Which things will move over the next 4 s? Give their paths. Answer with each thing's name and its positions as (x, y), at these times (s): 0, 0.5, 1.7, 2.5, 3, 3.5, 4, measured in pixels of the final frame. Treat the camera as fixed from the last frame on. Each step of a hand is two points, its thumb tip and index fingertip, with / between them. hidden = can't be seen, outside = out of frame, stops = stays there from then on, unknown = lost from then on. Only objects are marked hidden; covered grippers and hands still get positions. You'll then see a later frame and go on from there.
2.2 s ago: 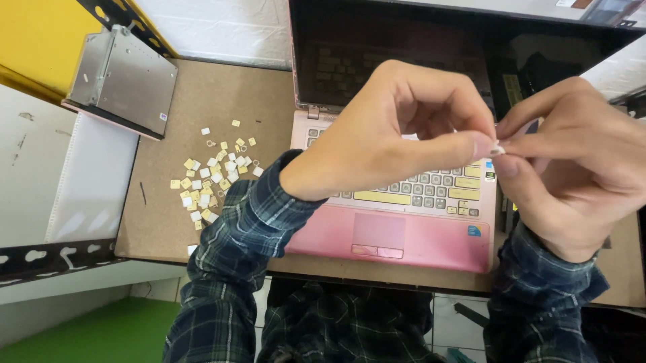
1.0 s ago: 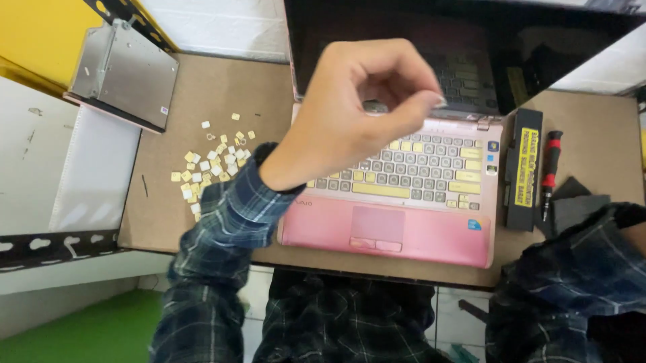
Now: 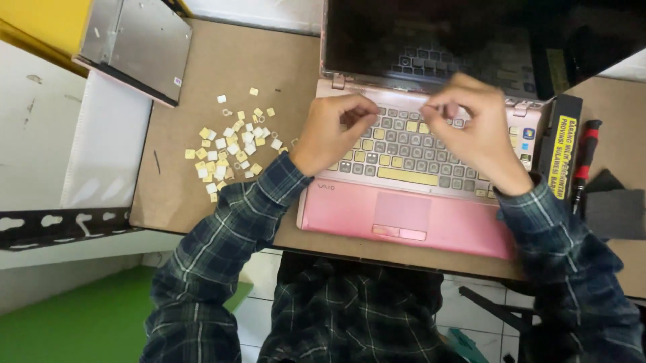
small white plastic key hinge clip: (381, 111) (395, 144) (407, 148) (396, 147) (395, 150) hidden hidden
left hand: (374, 118)/(380, 111) (391, 145)/(398, 144) (402, 153)/(413, 139) (389, 148)/(398, 143) (391, 150)/(397, 149) (390, 148)/(393, 148) (390, 150)/(391, 150)
right hand: (422, 113)/(426, 112) (464, 132)/(465, 134) (455, 140)/(455, 143) stops

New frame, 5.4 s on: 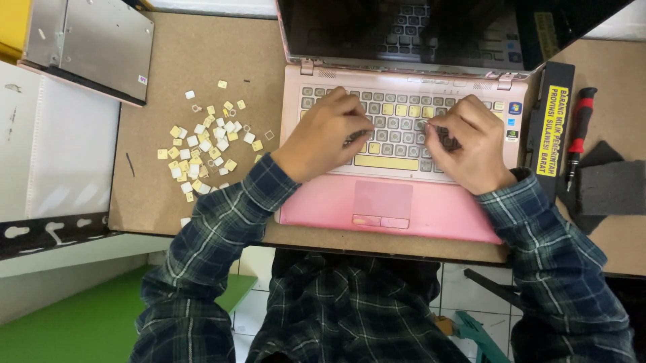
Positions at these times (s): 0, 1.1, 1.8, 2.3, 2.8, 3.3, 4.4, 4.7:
left hand: (367, 135)/(368, 131) (363, 132)/(366, 137) (369, 135)/(366, 130) (370, 127)/(369, 136) (369, 130)/(368, 134) (359, 137)/(359, 138) (358, 128)/(359, 139) (353, 126)/(361, 139)
right hand: (427, 122)/(431, 125) (427, 122)/(430, 127) (426, 122)/(430, 127) (426, 123)/(431, 127) (427, 123)/(429, 127) (428, 122)/(431, 126) (417, 137)/(393, 136) (396, 133)/(380, 142)

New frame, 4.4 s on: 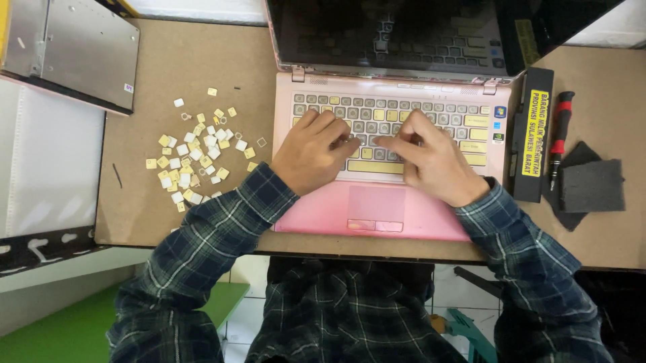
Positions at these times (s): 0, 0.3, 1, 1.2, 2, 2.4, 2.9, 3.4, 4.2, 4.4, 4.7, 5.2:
right hand: (409, 142)/(386, 142) (390, 139)/(374, 148) (381, 139)/(368, 143) (381, 139)/(368, 141) (382, 141)/(369, 144) (385, 138)/(368, 142) (395, 139)/(370, 146) (395, 138)/(369, 145) (397, 136)/(367, 143) (404, 135)/(371, 140) (398, 137)/(371, 147) (392, 140)/(372, 149)

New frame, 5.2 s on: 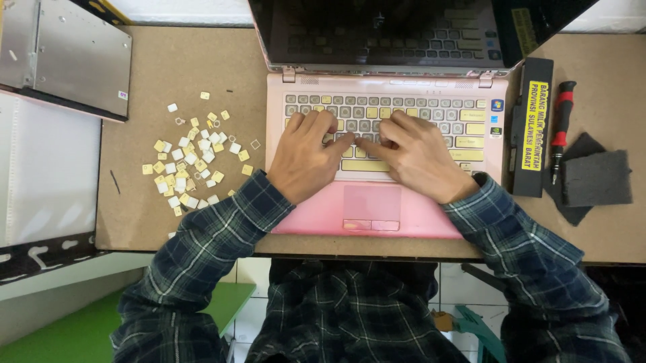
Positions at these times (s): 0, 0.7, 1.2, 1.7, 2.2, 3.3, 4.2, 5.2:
left hand: (335, 132)/(350, 137) (335, 135)/(348, 140) (332, 134)/(348, 142) (333, 133)/(347, 143) (338, 135)/(348, 144) (353, 138)/(352, 145) (340, 162)/(342, 159) (197, 144)/(202, 153)
right hand: (383, 137)/(364, 147) (387, 136)/(364, 148) (387, 134)/(363, 148) (382, 136)/(364, 148) (384, 137)/(364, 148) (409, 125)/(382, 116) (347, 159)/(341, 134) (423, 98)/(412, 90)

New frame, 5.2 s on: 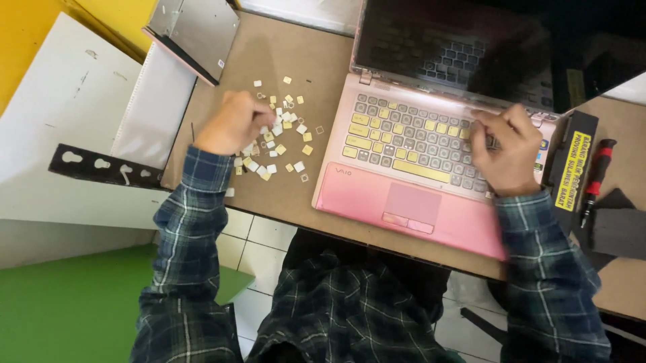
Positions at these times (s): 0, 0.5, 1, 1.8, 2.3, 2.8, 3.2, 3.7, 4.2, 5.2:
small yellow keycap: hidden (273, 104) (418, 151) hidden hidden hidden hidden hidden hidden hidden
left hand: (275, 119)/(276, 127) (283, 98)/(281, 90) (412, 155)/(419, 142) (373, 105)/(389, 105) (397, 114)/(406, 114) (409, 114)/(414, 116) (420, 117)/(427, 120) (423, 121)/(436, 122) (436, 124)/(445, 127) (446, 129)/(459, 128)
right hand: (482, 121)/(473, 113) (480, 121)/(475, 116) (483, 121)/(474, 116) (497, 118)/(490, 111) (498, 118)/(491, 112) (492, 121)/(486, 116) (490, 120)/(488, 116) (491, 120)/(487, 115) (491, 120)/(487, 115) (498, 117)/(496, 112)

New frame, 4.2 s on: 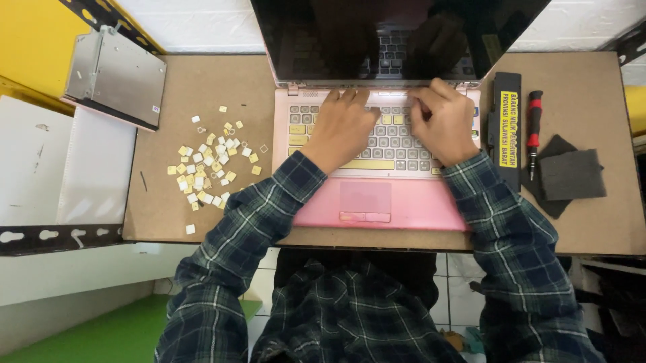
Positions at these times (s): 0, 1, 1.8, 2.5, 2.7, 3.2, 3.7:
left hand: (364, 116)/(374, 117) (377, 118)/(389, 115) (408, 105)/(401, 118) (396, 112)/(397, 115) (401, 111)/(401, 114) stops
right hand: (413, 100)/(409, 97) (421, 95)/(417, 92) (460, 77)/(452, 74) (421, 123)/(419, 112) (417, 131)/(414, 115) stops

